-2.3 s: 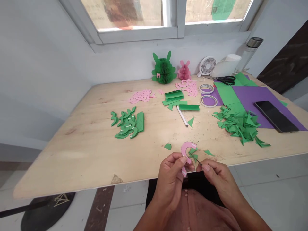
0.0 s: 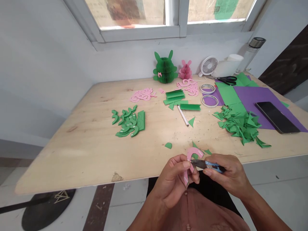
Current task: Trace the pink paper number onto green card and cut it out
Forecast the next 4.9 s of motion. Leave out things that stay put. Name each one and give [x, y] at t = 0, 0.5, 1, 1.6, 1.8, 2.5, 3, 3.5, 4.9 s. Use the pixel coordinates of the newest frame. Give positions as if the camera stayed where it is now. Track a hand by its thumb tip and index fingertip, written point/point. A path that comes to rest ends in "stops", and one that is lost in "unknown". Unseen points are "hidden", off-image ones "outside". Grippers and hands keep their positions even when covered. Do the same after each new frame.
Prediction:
pink paper number 3: [189, 158] [189, 158] [186, 154] [188, 154] [193, 158] [194, 159] [197, 158] [193, 150] [201, 163]
blue-handled thread snips: [207, 165] [210, 164] [203, 165] [214, 157] [210, 153] [208, 153] [210, 150] [214, 147] [207, 152]
left hand: [192, 164]/[187, 167] [192, 162]/[188, 167] [189, 158]/[188, 164] [189, 160]/[190, 163] [194, 165]/[193, 169] [196, 158]/[194, 162] [196, 156]/[195, 157] [193, 153]/[191, 154] [198, 153]/[198, 154]
right hand: [203, 169]/[204, 171] [205, 167]/[205, 170] [202, 168]/[200, 176] [206, 162]/[204, 154] [201, 156]/[200, 156] [200, 155]/[201, 162] [202, 152]/[204, 160] [205, 148]/[204, 153] [199, 152]/[201, 162]

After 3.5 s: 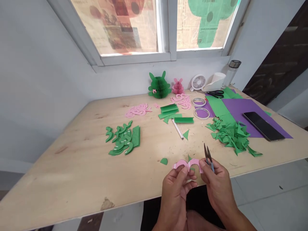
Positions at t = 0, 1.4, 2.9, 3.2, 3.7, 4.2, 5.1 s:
pink paper number 3: [189, 164] [197, 179] [200, 182] [200, 183] [200, 183] [199, 182] [190, 181]
blue-handled thread snips: [209, 160] [202, 165] [205, 160] [205, 160] [204, 160] [204, 163] [198, 169]
left hand: [189, 168]/[187, 169] [194, 168]/[194, 169] [199, 182]/[198, 178] [199, 181]/[199, 178] [199, 181]/[199, 179] [199, 177]/[198, 176] [187, 167]/[186, 171]
right hand: [200, 161]/[200, 167] [194, 166]/[198, 177] [196, 163]/[199, 169] [196, 164]/[198, 169] [196, 164]/[198, 169] [195, 166]/[197, 173] [202, 173]/[197, 183]

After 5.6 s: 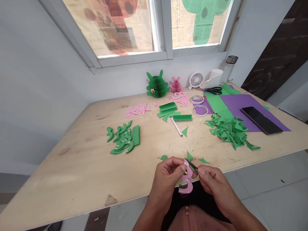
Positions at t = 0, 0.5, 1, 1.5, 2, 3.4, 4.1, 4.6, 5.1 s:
pink paper number 3: [188, 178] [188, 177] [189, 176] [190, 178] [193, 180] [142, 158] [138, 161] stops
blue-handled thread snips: [194, 166] [194, 165] [194, 165] [200, 159] [203, 159] [212, 152] [231, 155] [235, 157] [233, 157]
triangular green paper scrap: [185, 132] [185, 132] [185, 132] [185, 132] [185, 132] [185, 132] [185, 132] [187, 129] [199, 137]
curved green paper scrap: [190, 157] [190, 157] [190, 157] [190, 157] [190, 157] [190, 157] [190, 157] [190, 157] [193, 151]
left hand: [188, 164]/[187, 169] [190, 164]/[188, 168] [190, 165]/[189, 169] [191, 164]/[190, 168] [196, 168]/[195, 173] [142, 161]/[142, 153] [204, 154]/[204, 139] [198, 141]/[193, 131] [202, 148]/[197, 133]
right hand: [198, 167]/[195, 183] [198, 167]/[196, 182] [198, 167]/[196, 182] [202, 163]/[196, 169] [195, 162]/[197, 170] [207, 156]/[204, 155] [224, 156]/[219, 156] [229, 158]/[224, 156] [228, 158]/[222, 158]

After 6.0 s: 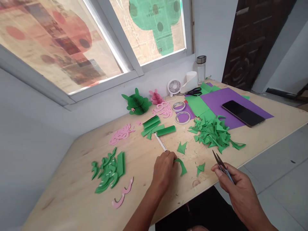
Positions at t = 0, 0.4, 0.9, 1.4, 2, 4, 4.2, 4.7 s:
blue-handled thread snips: [222, 166] [223, 169] [225, 170] [226, 169] [227, 169] hidden [193, 155] [196, 149]
folded green card strip: [166, 131] [166, 131] [166, 131] [166, 131] [166, 131] [190, 149] [180, 153] [187, 152]
triangular green paper scrap: [182, 148] [182, 148] [183, 147] [193, 133] hidden hidden hidden hidden
curved green paper scrap: [182, 166] [181, 164] [183, 149] [192, 134] hidden hidden hidden hidden
left hand: [172, 165]/[177, 164] [173, 167]/[179, 158] [179, 152]/[180, 145] [192, 140]/[192, 139] [176, 160]/[181, 161] [183, 163]/[188, 164] [182, 164]/[187, 159] [156, 150]/[158, 149]
right hand: [214, 170]/[211, 171] [215, 172]/[212, 175] [217, 172]/[213, 173] [218, 170]/[213, 170] [220, 171]/[216, 174] unknown

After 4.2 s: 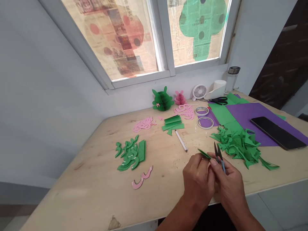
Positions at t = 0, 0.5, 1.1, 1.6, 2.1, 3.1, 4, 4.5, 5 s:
blue-handled thread snips: [220, 159] [224, 155] [223, 160] [236, 163] [230, 161] [167, 155] [171, 155] [171, 154] [180, 153]
folded green card strip: [205, 155] [212, 155] [212, 162] [219, 163] [217, 164] [169, 164] [168, 169] stops
folded green card strip: [141, 151] [141, 151] [141, 151] [141, 151] [141, 151] [141, 151] [136, 149] [139, 153] [153, 163]
small angular green paper scrap: [170, 132] [170, 132] [189, 130] [209, 128] hidden hidden hidden hidden hidden
left hand: [210, 165]/[216, 161] [179, 146]/[181, 146] unknown
right hand: [210, 160]/[208, 153] [213, 154]/[215, 161] [215, 160]/[213, 165] [226, 161]/[230, 172] [218, 164]/[226, 173] [163, 160]/[164, 163] [165, 158]/[166, 158] [164, 158]/[165, 158] [174, 157]/[173, 159]

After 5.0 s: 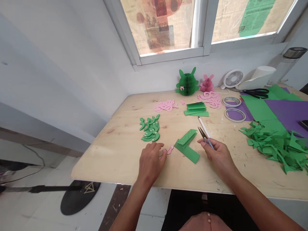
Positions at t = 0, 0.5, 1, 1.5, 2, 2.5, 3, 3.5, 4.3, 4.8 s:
pink paper number 3: [169, 151] [168, 154] [168, 159] [170, 164] [176, 161] [182, 157] [183, 156] [188, 161] [192, 157] [193, 156]
blue-handled thread snips: [206, 139] [199, 152] [205, 159] [201, 153] [202, 163] [201, 159] [199, 156] [195, 149] [203, 145] [203, 145]
folded green card strip: [188, 151] [188, 151] [188, 151] [188, 151] [183, 158] stops
green cut-out number: hidden hidden hidden hidden hidden hidden hidden hidden [176, 144] [172, 136]
left hand: [165, 150]/[166, 147] [163, 155]/[165, 155] [163, 159]/[164, 160] [171, 161]/[169, 155] [177, 156]/[174, 153] [181, 153]/[183, 150] [180, 154]/[182, 152] [186, 157]/[184, 151] [173, 144]/[173, 136] [174, 148]/[177, 146]
right hand: [200, 142]/[197, 143] [198, 155]/[194, 154] [203, 162]/[200, 165] [202, 158]/[197, 156] [199, 165]/[196, 169] [200, 162]/[196, 165] [197, 160]/[194, 162] [189, 152]/[188, 155] [196, 148]/[197, 154] [195, 149]/[195, 154]

